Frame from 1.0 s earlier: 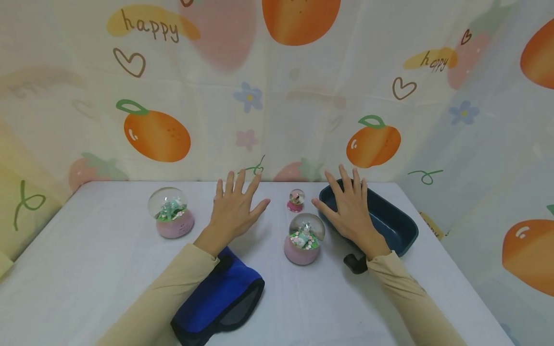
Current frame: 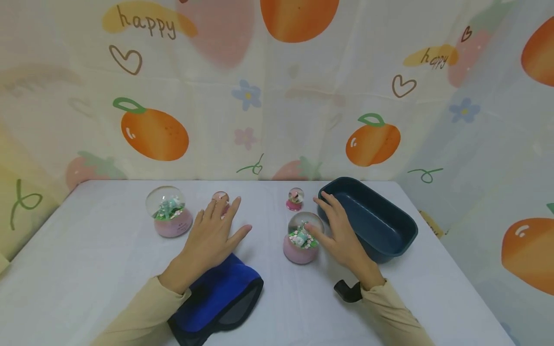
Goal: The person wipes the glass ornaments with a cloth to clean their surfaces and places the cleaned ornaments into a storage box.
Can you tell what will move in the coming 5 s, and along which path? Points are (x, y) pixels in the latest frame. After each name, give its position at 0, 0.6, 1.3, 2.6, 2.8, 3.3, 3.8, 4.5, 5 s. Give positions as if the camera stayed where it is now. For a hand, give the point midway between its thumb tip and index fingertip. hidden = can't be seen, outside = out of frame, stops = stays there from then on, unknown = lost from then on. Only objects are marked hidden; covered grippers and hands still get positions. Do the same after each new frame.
blue cleaning cloth with black trim: (216, 297) (216, 297) (216, 297) (218, 252) (220, 242) (228, 231) (241, 231) (247, 231) (257, 240)
large glass snow globe with pink base: (303, 238) (303, 238) (303, 238) (303, 238) (302, 237) (295, 237) (285, 248) stops
left hand: (241, 213) (233, 231) (221, 244) (214, 224) (213, 218) (216, 209) (229, 210) (244, 221) (254, 237)
right hand: (305, 213) (298, 222) (300, 232) (297, 239) (294, 239) (287, 242) (279, 254) (279, 250) (279, 248)

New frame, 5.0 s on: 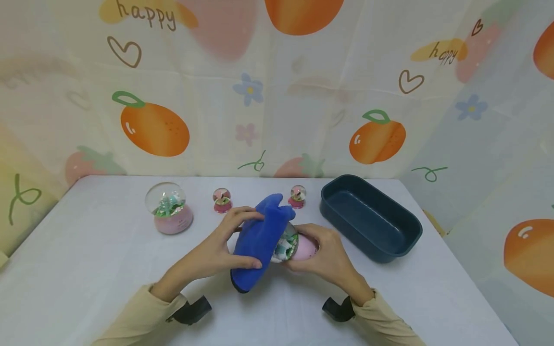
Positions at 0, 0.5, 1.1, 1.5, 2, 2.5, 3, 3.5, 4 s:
blue cleaning cloth with black trim: (260, 240) (255, 248) (250, 243) (250, 239) (256, 241) (257, 245) (250, 246) (246, 243) (254, 242)
large glass snow globe with pink base: (290, 245) (285, 250) (283, 246) (284, 238) (294, 232) (293, 238) (291, 239) (291, 244) (293, 237)
left hand: (256, 236) (263, 240) (258, 232) (257, 230) (252, 224) (260, 233) (256, 231) (249, 229) (259, 232)
right hand: (281, 247) (276, 249) (275, 244) (282, 236) (294, 229) stops

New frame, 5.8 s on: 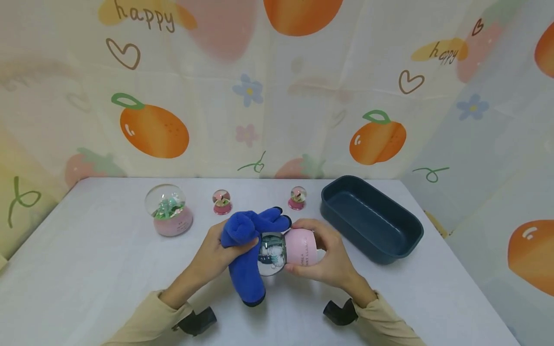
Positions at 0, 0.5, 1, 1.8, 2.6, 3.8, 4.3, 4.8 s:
left hand: (253, 231) (265, 239) (263, 239) (256, 235) (261, 237) (258, 240) stops

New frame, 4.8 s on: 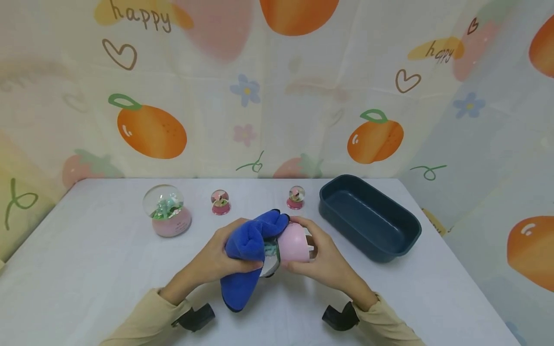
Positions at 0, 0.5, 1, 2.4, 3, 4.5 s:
left hand: (256, 243) (253, 234) (255, 236) (250, 231) (254, 235) (256, 235)
right hand: (280, 239) (280, 244) (283, 240) (285, 238) (285, 238) (290, 232)

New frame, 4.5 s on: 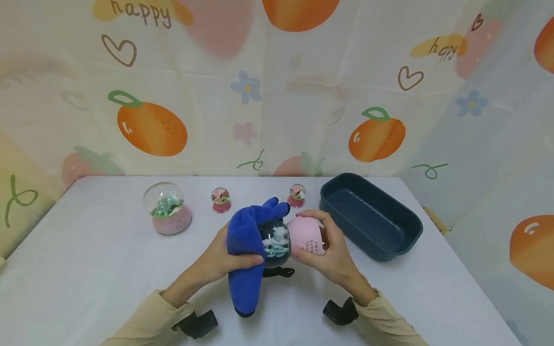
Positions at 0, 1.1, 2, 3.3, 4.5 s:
large glass snow globe with pink base: (291, 240) (287, 246) (284, 256) (282, 255) (282, 261)
right hand: (291, 230) (282, 242) (280, 252) (281, 248) (282, 257)

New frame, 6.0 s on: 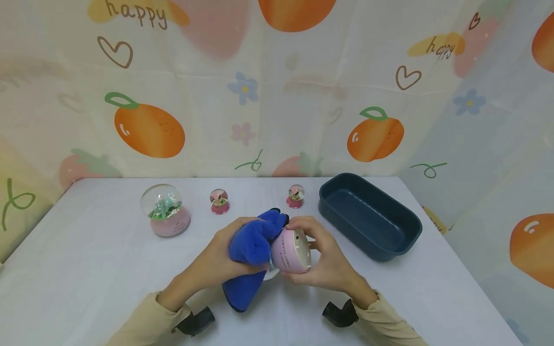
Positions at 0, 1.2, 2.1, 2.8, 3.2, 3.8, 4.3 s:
large glass snow globe with pink base: (285, 254) (283, 246) (282, 261) (283, 258) (285, 244) stops
right hand: (280, 250) (281, 239) (276, 260) (276, 257) (280, 240) (284, 233) (276, 239)

